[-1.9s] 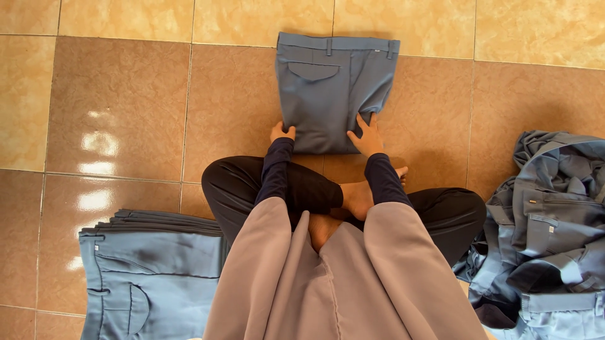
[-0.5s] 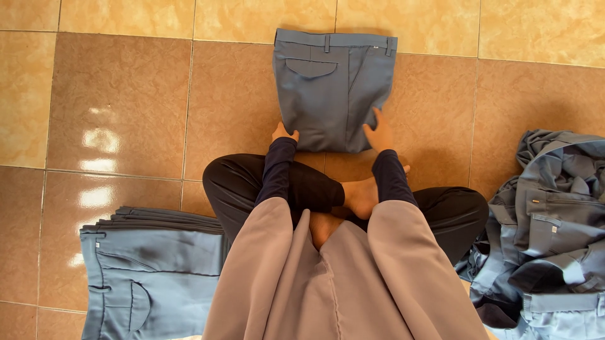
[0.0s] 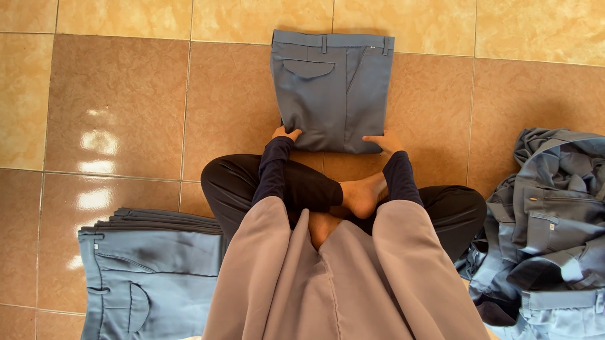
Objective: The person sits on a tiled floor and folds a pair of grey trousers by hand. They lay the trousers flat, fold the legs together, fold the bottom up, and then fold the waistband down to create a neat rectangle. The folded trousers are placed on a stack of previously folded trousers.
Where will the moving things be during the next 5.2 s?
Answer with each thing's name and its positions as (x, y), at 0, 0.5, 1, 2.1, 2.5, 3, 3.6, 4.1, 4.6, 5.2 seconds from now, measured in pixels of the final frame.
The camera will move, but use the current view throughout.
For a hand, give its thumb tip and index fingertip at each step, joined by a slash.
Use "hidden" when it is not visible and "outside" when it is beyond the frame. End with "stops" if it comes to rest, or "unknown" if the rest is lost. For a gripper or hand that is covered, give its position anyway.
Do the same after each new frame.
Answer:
grey-blue trousers: (332, 92) (334, 95) (339, 105) (342, 115) (343, 116) (349, 105) (313, 96) (200, 134) (337, 162) (374, 189)
left hand: (302, 129)/(286, 127) (302, 125)/(286, 126) (298, 123)/(284, 125) (308, 125)/(292, 127) (302, 112)/(290, 114) (299, 107)/(300, 111) (260, 116)/(263, 123) (166, 185)/(176, 189) (291, 218)/(297, 220) (356, 232)/(348, 231)
right hand: (360, 137)/(374, 132) (366, 143)/(376, 134) (376, 130)/(385, 126) (372, 123)/(385, 124) (373, 117)/(382, 123) (381, 108)/(394, 105) (351, 96)/(366, 84) (246, 117)/(257, 92) (394, 140)/(395, 123) (445, 174)/(441, 170)

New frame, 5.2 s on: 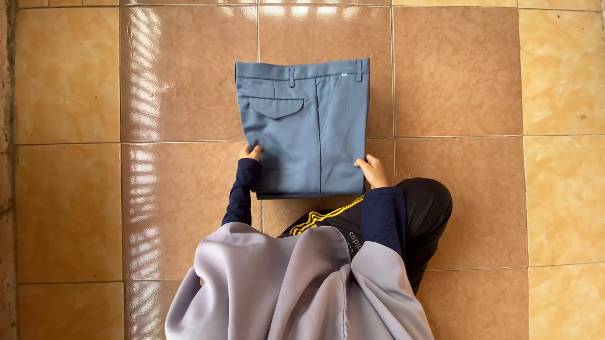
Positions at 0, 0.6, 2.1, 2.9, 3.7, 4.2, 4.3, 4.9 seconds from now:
grey-blue trousers: (304, 127) (310, 132) outside stops
left hand: (263, 145)/(260, 143) (293, 149)/(265, 123) (340, 145)/(318, 114) (425, 160)/(435, 120) (381, 133)/(408, 100) (364, 232)/(402, 216) (358, 244)/(395, 232) (352, 250)/(369, 251)
right hand: (356, 162)/(356, 160) (351, 143)/(370, 123) (363, 141)/(382, 119) (455, 180)/(492, 179) (391, 154)/(423, 165) (373, 241)/(395, 265) (367, 253)/(387, 278) (354, 282)/(357, 282)

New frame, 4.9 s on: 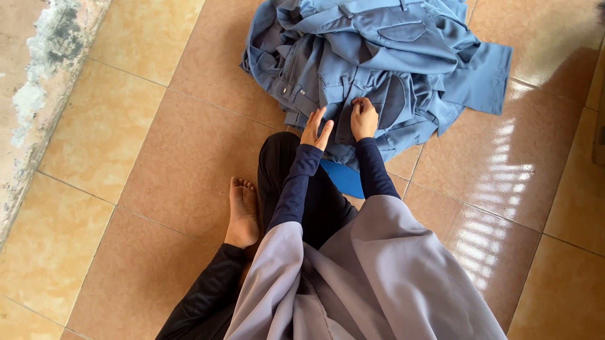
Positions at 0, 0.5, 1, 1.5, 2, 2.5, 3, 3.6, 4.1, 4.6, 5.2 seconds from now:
grey-blue trousers: (383, 33) (378, 37) (343, 83) (337, 79) (344, 84) (227, 98) (146, 193) (156, 188) (158, 193) (164, 189) (190, 173)
left hand: (333, 122)/(325, 106) (319, 120)/(320, 118) (318, 123)/(300, 113) (319, 132)/(315, 118) (316, 140)/(313, 138) (244, 154)/(226, 144) (151, 235)/(133, 255) (187, 212)/(175, 225) (203, 243)/(193, 229) (171, 252)/(164, 248) (172, 250)/(162, 249)
right hand: (359, 102)/(357, 99) (359, 75)/(364, 68) (304, 165)/(301, 161) (344, 122)/(377, 77) (261, 270)/(272, 279) (227, 245)/(215, 241) (180, 189)/(161, 165) (203, 235)/(185, 225) (141, 219)/(133, 194) (173, 196)/(172, 191) (133, 200)/(132, 185)

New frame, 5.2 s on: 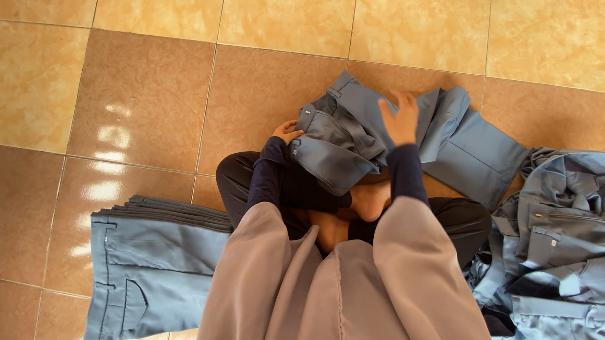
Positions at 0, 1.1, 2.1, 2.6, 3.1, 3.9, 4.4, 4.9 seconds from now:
grey-blue trousers: (392, 132) (385, 130) (388, 130) (387, 125) (378, 131) (363, 97) (371, 127) (377, 128)
left hand: (303, 129)/(298, 118) (292, 101)/(269, 96) (317, 90)/(289, 65) (288, 98)/(276, 84) (279, 90)/(280, 84) (248, 77)/(228, 56) (318, 130)/(307, 113) (314, 110)/(321, 98)
right hand: (378, 102)/(391, 94) (390, 115)/(435, 82) (329, 112)/(324, 87) (350, 133)/(351, 105) (339, 171)/(347, 163) (439, 110)/(452, 108) (395, 134)/(394, 136) (373, 145)/(378, 139)

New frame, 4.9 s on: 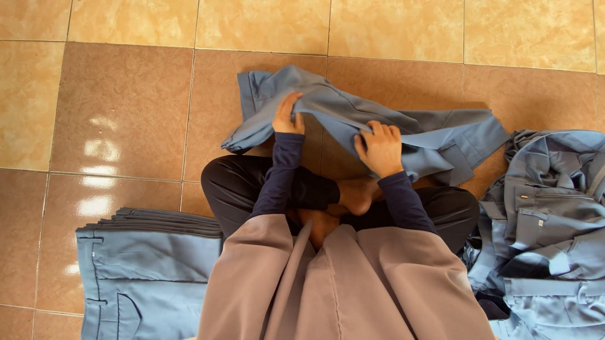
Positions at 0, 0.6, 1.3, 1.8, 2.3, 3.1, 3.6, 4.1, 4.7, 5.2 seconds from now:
grey-blue trousers: (359, 121) (328, 114) (304, 120) (318, 105) (316, 84) (310, 102) (261, 101) (264, 104) stops
left hand: (295, 107)/(301, 95) (255, 69)/(262, 40) (198, 68)/(183, 47) (225, 65)/(207, 54) (218, 117)/(193, 97) (297, 148)/(289, 130) (239, 137)/(224, 130) (245, 141)/(237, 123) (258, 149)/(234, 126) (242, 137)/(235, 124)
right hand: (357, 137)/(362, 132) (332, 174)/(338, 164) (390, 165)/(397, 161) (465, 129)/(464, 117) (443, 143)/(446, 124) (436, 149)/(446, 149) (424, 144)/(415, 143) (416, 142)/(415, 141) (432, 87)/(430, 76) (408, 143)/(418, 141)

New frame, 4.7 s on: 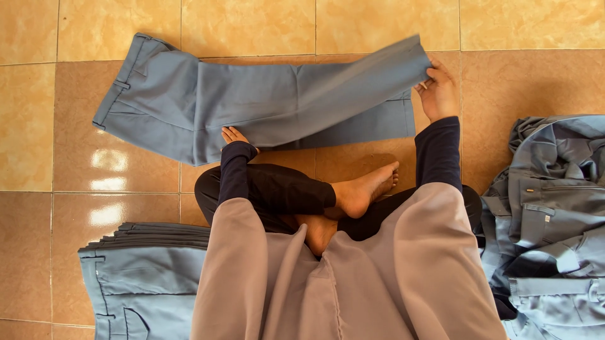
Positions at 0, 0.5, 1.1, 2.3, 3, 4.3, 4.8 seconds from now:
grey-blue trousers: (257, 104) (258, 104) (274, 104) (273, 101) (256, 101) (273, 101) (361, 110)
left hand: (255, 148)/(229, 127) (238, 138)/(230, 124) (276, 156)/(251, 125) (291, 127)/(288, 127) (286, 127)/(285, 125) (263, 125)/(256, 121) (271, 127)/(268, 123)
right hand: (427, 73)/(425, 61) (409, 131)/(419, 128) (437, 126)/(446, 126) (349, 125)/(351, 122) (291, 142)/(294, 126) (391, 124)/(396, 120) (485, 113)/(487, 107)

